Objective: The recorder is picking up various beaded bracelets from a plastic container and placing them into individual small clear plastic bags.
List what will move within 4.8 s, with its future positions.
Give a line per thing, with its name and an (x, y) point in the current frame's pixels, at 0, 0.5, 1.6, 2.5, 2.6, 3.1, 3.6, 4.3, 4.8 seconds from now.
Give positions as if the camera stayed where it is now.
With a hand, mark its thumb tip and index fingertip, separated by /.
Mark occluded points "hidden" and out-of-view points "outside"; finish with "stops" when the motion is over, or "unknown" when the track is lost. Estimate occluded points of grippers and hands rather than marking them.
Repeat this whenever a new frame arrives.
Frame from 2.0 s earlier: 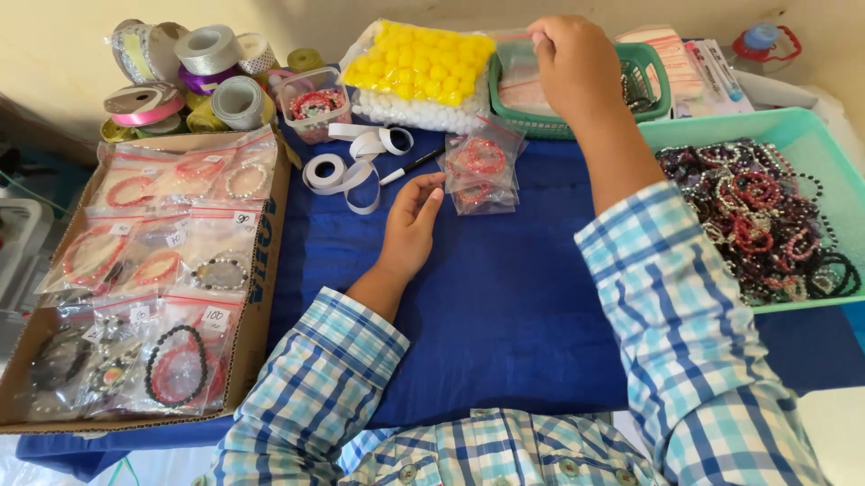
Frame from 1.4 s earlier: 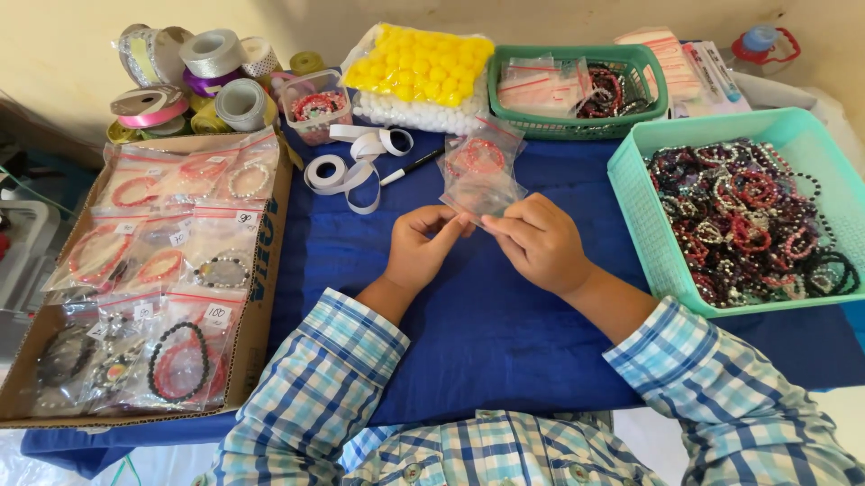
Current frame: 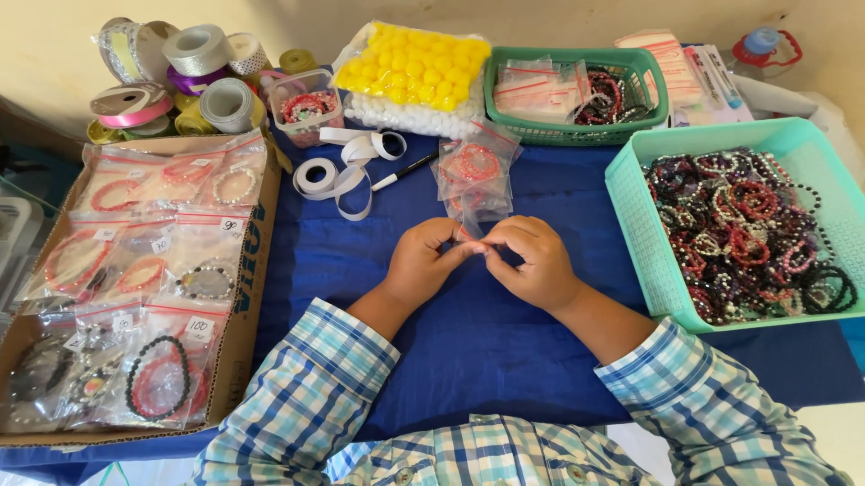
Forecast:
small clear zip bag: (469, 224) (471, 227) (484, 236) (477, 257) stops
left hand: (482, 249)/(472, 247) (483, 248)/(469, 246) (484, 252)/(467, 251) (465, 233)/(468, 236) (465, 234)/(469, 236) (465, 236)/(471, 235) (467, 234)/(472, 232) (463, 227)/(463, 222) (461, 223)/(466, 221)
right hand: (485, 252)/(488, 246) (484, 247)/(489, 243) (504, 224)/(510, 227) (509, 224)/(502, 235) (511, 222)/(507, 236) (512, 220)/(513, 234) (523, 211)/(514, 225) (489, 234)/(486, 225) (493, 242)/(488, 221)

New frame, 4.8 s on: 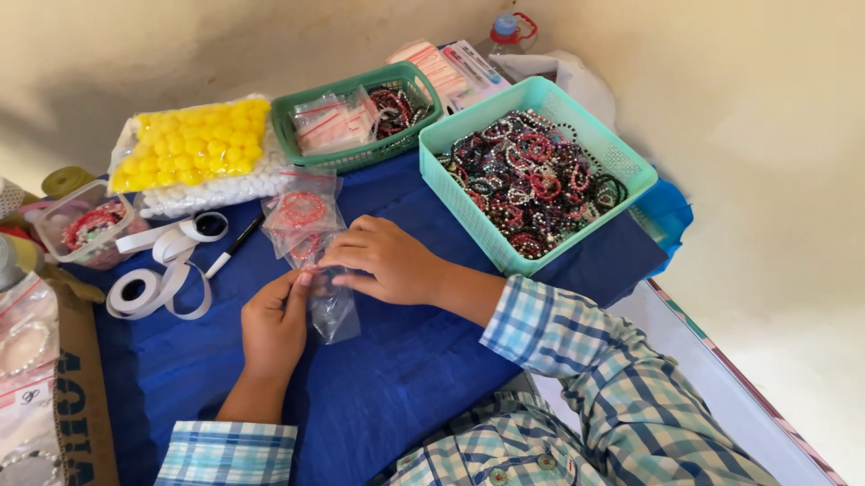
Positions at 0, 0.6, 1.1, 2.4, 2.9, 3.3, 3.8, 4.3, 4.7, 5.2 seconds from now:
small clear zip bag: (333, 305) (326, 303) (324, 303) (330, 295) (326, 299) (315, 299) (327, 303) (333, 303) (336, 308) (334, 311)
red beaded bracelet: hidden hidden (550, 179) (335, 242) (315, 267) (310, 280) (325, 299) (336, 315) (339, 320) (338, 324)
left hand: (307, 275)/(314, 271) (303, 276)/(311, 268) (302, 276)/(308, 269) (300, 272)/(308, 262) (299, 276)/(305, 263) (286, 274)/(282, 266) (335, 302)/(308, 251) (311, 278)/(318, 270) (314, 283)/(319, 274) (315, 284)/(320, 278)
right hand: (336, 282)/(323, 266) (555, 166)/(546, 156) (551, 189)/(547, 176) (335, 237)/(319, 226) (311, 265)/(301, 261) (325, 271)/(317, 253) (340, 257)/(333, 246) (337, 263)/(332, 237) (332, 268)/(328, 245) (332, 274)/(327, 247)

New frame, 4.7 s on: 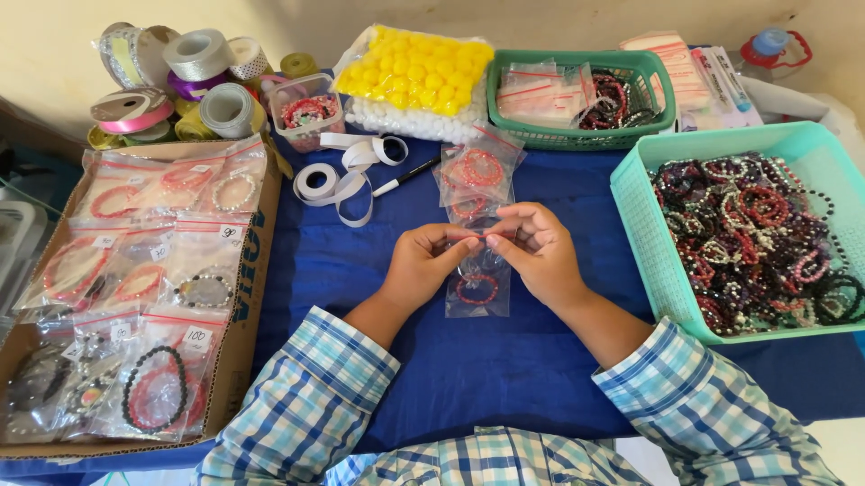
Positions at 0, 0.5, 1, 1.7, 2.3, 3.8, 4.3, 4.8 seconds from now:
small clear zip bag: (478, 275) (476, 277) (477, 278) (477, 278) (475, 281) (484, 178) (475, 174) (475, 174)
red beaded bracelet: (476, 288) (475, 291) (475, 290) (475, 289) (475, 291) (481, 176) stops
left hand: (469, 244)/(475, 237) (472, 245)/(476, 241) (470, 243)/(474, 239) (470, 243)/(476, 238) (475, 247)/(477, 245) (475, 183)/(471, 156) (426, 184)/(431, 176) (427, 182)/(432, 176)
right hand: (494, 238)/(499, 214) (491, 243)/(497, 215) (492, 241)/(496, 215) (493, 240)/(499, 211) (491, 240)/(509, 226) (523, 202)/(528, 193) (514, 73)/(520, 69) (527, 98)/(523, 86)

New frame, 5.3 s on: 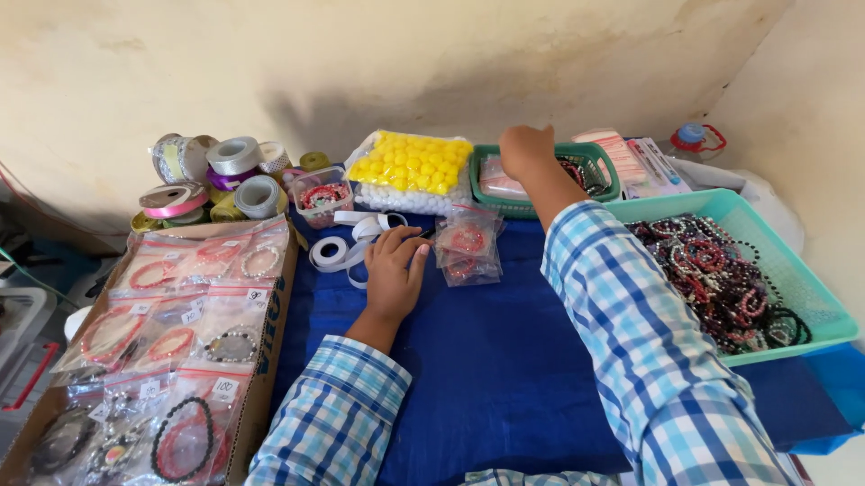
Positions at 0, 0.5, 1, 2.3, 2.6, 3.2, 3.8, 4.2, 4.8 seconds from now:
small clear zip bag: hidden (462, 238) (486, 284) (473, 322) (459, 327) (470, 340) (462, 327) stops
left hand: (425, 248)/(428, 244) (462, 263)/(460, 254) (467, 315)/(467, 314) (459, 308)/(455, 308) (449, 296)/(447, 305) (471, 319)/(467, 309) (455, 307)/(453, 297) stops
right hand: (515, 152)/(512, 155) (471, 258)/(478, 254) (473, 323)/(479, 319) (492, 316)/(479, 318) (481, 332)/(486, 328) (487, 310)/(483, 305) (588, 274)/(589, 261) (678, 328)/(677, 320) (691, 303)/(693, 294)

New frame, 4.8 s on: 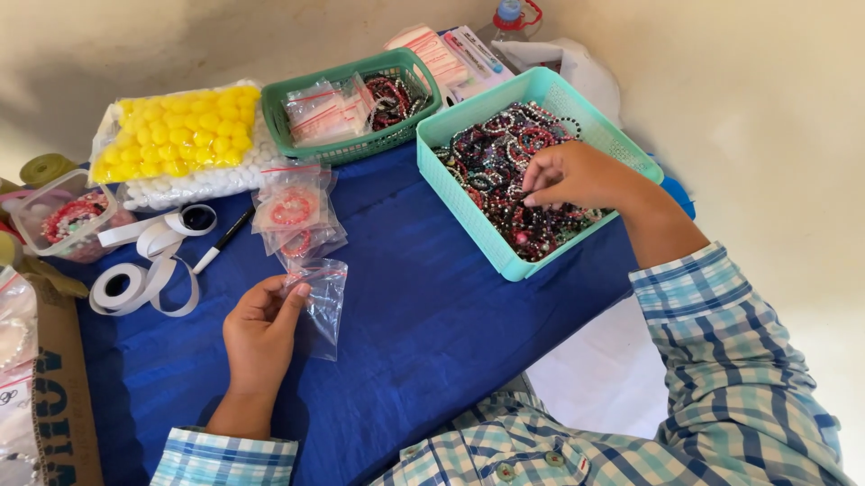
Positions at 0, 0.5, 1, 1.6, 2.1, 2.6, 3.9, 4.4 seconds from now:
black beaded bracelet: hidden (540, 179) (517, 163) (330, 244) (325, 263) (320, 294) (329, 308) (333, 314)
left hand: (302, 288)/(299, 279) (304, 290)/(301, 278) (308, 289)/(304, 278) (316, 292)/(311, 277) (312, 294)/(304, 279) (322, 303)/(317, 278) (308, 292)/(311, 285) (312, 293)/(316, 284)
right hand: (529, 203)/(529, 193) (532, 171)/(530, 166) (532, 133)/(526, 145) (342, 223)/(342, 222) (323, 250)/(322, 250) (329, 275)/(337, 260) (332, 274)/(325, 256) (329, 284)/(321, 256)

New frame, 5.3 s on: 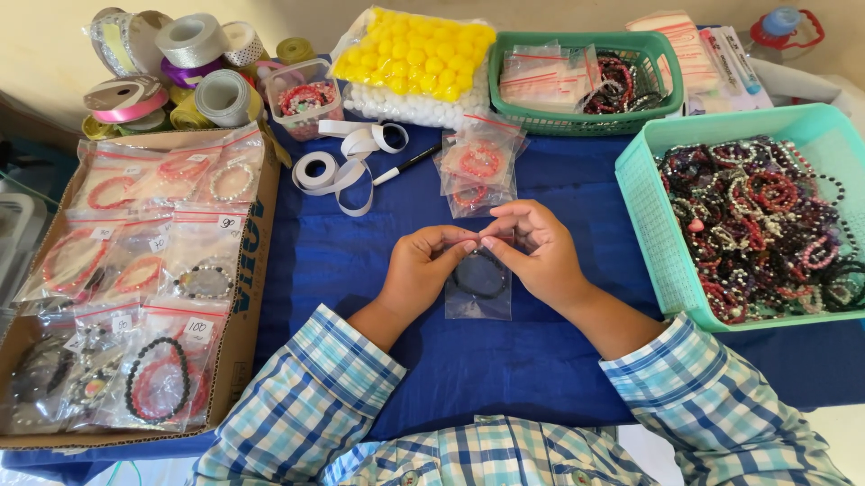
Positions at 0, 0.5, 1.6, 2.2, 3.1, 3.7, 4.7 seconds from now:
small clear zip bag: (478, 275) (473, 264) (486, 155) stops
black beaded bracelet: (480, 273) (469, 263) (486, 149) stops
small clear zip bag: hidden hidden hidden hidden (524, 71) (526, 28) (501, 227)
left hand: (469, 246)/(474, 238) (454, 232)/(458, 227) (413, 198)/(414, 181) (415, 198)/(416, 181) (418, 198)/(420, 181) (424, 198)/(423, 180) (486, 262)/(482, 259)
right hand: (489, 243)/(494, 212) (479, 255)/(493, 225) (494, 174)/(497, 152) (541, 65)/(547, 58) (546, 75)/(535, 72) (543, 49)/(547, 60) (495, 259)/(499, 258)

